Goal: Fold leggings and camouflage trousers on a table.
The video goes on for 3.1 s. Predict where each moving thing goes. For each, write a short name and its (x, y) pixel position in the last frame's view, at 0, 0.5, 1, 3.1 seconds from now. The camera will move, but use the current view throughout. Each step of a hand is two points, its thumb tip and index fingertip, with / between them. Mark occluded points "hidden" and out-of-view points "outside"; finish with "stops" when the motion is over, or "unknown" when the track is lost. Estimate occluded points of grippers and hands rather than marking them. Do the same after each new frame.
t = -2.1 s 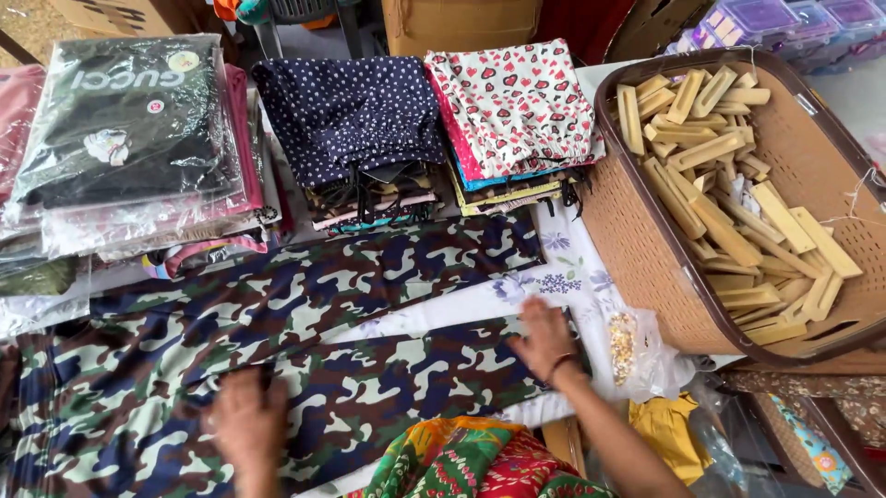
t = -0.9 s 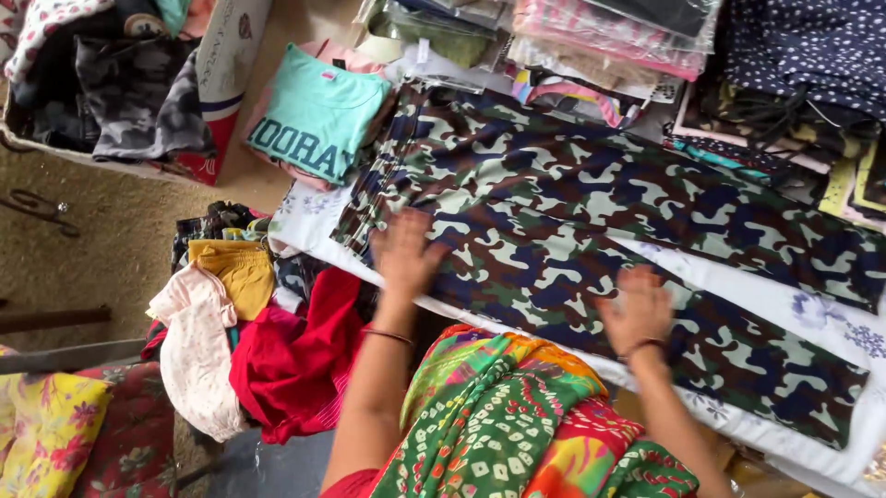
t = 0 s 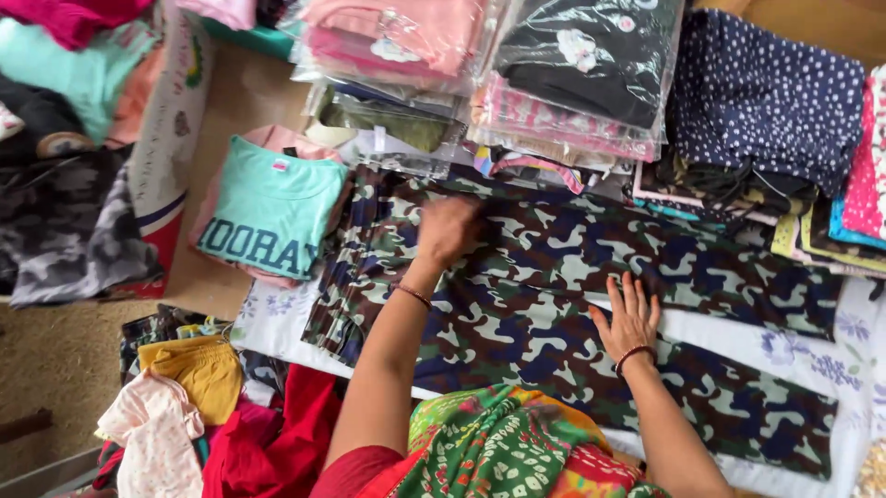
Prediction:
camouflage trousers: (554, 297) (554, 297) (544, 306) (607, 357)
left hand: (476, 226)/(468, 204) (495, 216)/(474, 187) (348, 305)/(308, 295) (348, 286)/(328, 259)
right hand: (593, 309)/(612, 277) (594, 320)/(612, 286) (680, 360)/(713, 351) (810, 436)/(858, 442)

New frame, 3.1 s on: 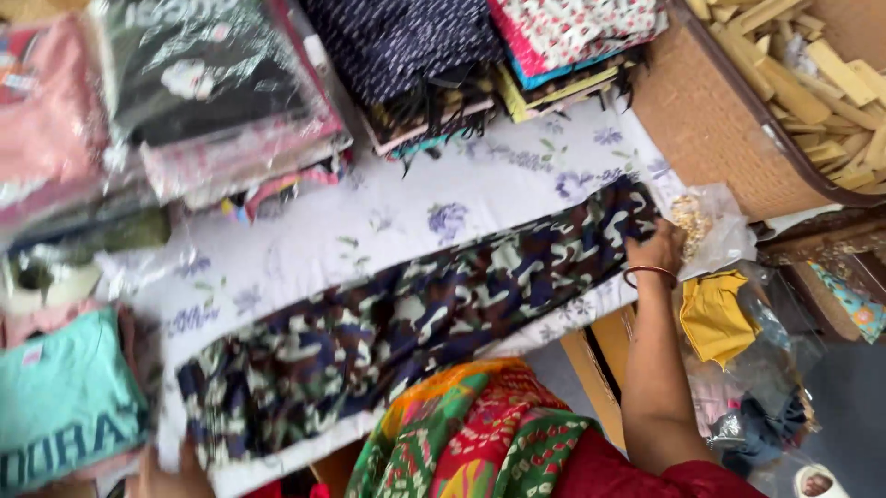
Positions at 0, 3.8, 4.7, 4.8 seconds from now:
camouflage trousers: (422, 315) (390, 208) (432, 265) (437, 257)
right hand: (620, 238)/(645, 219) (643, 129)/(640, 133) (638, 191)/(662, 179) (643, 198)/(660, 188)

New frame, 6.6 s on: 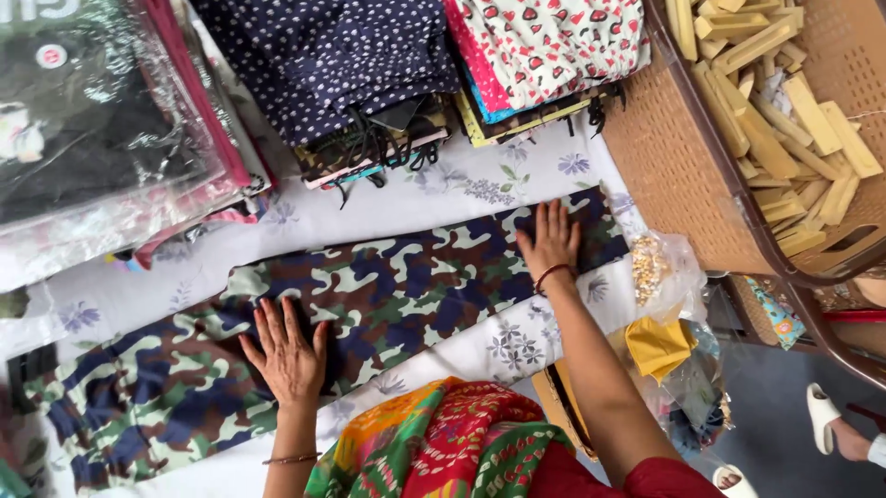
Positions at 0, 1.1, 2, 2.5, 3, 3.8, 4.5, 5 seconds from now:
camouflage trousers: (339, 315) (339, 315) (339, 315) (339, 315) (339, 315) (339, 315) (351, 297) (349, 303)
left hand: (320, 325)/(276, 300) (218, 376)/(172, 358) (270, 361)/(237, 332) (329, 278)/(301, 262) (442, 277)/(421, 242) (462, 289)/(439, 253) (430, 285)/(412, 261) (362, 310)/(357, 296)
right hand: (536, 223)/(569, 202) (384, 293)/(393, 250) (488, 280)/(498, 278) (445, 296)/(448, 274) (456, 268)/(457, 232) (531, 209)/(554, 185) (597, 220)/(621, 200) (533, 232)/(532, 226)

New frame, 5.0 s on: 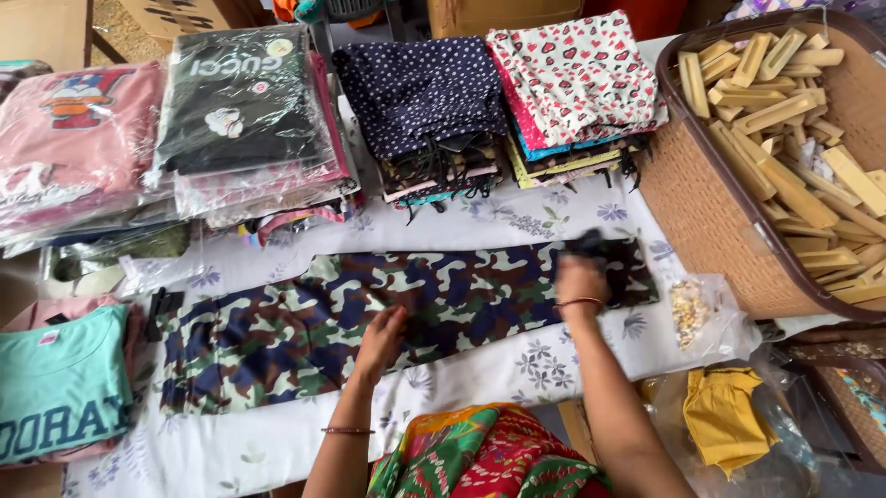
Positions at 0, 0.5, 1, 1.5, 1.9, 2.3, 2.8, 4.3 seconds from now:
camouflage trousers: (395, 311) (399, 310) (403, 302) (405, 298) (405, 298) (405, 298) (413, 295) (381, 298)
left hand: (403, 314)/(402, 306) (201, 344)/(186, 328) (235, 354)/(222, 320) (234, 348)/(214, 331) (239, 346)/(222, 324) (430, 318)/(413, 284) (430, 318)/(414, 289) (312, 331)/(281, 307)
right hand: (565, 271)/(564, 266) (417, 347)/(418, 329) (438, 324)/(439, 303) (426, 313)/(434, 298) (495, 289)/(510, 263) (474, 316)/(478, 280) (616, 266)/(649, 261) (495, 277)/(511, 265)

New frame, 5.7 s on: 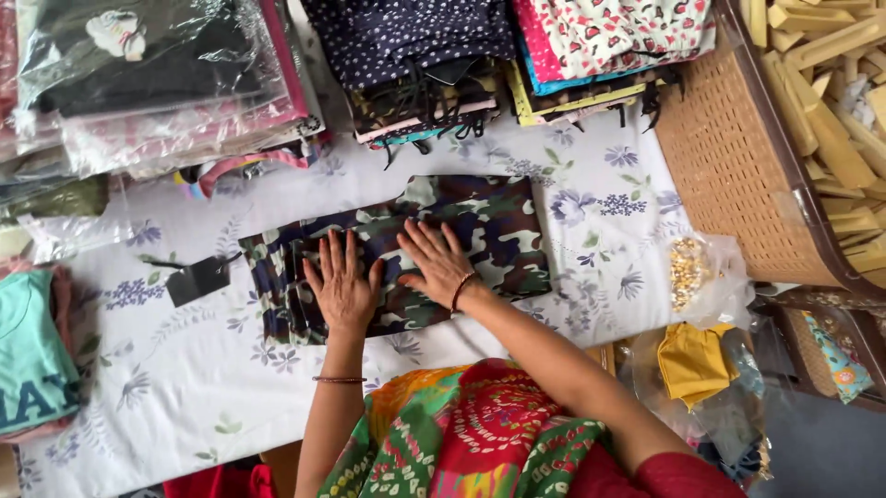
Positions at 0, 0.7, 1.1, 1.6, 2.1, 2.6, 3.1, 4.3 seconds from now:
camouflage trousers: (401, 256) (401, 256) (364, 262) (345, 261) (352, 259) (451, 249) (453, 261) outside
left hand: (380, 259)/(350, 230) (373, 256)/(347, 228) (270, 273)/(300, 261) (291, 277)/(263, 260) (306, 262)/(311, 236) (453, 350)/(455, 314) (418, 273)/(372, 253) (376, 26)/outside
right hand: (415, 267)/(418, 226) (521, 251)/(555, 221) (402, 271)/(410, 236) (406, 296)/(419, 272) (417, 278)/(437, 251) (584, 265)/(560, 259) (503, 259)/(520, 249) (473, 13)/outside

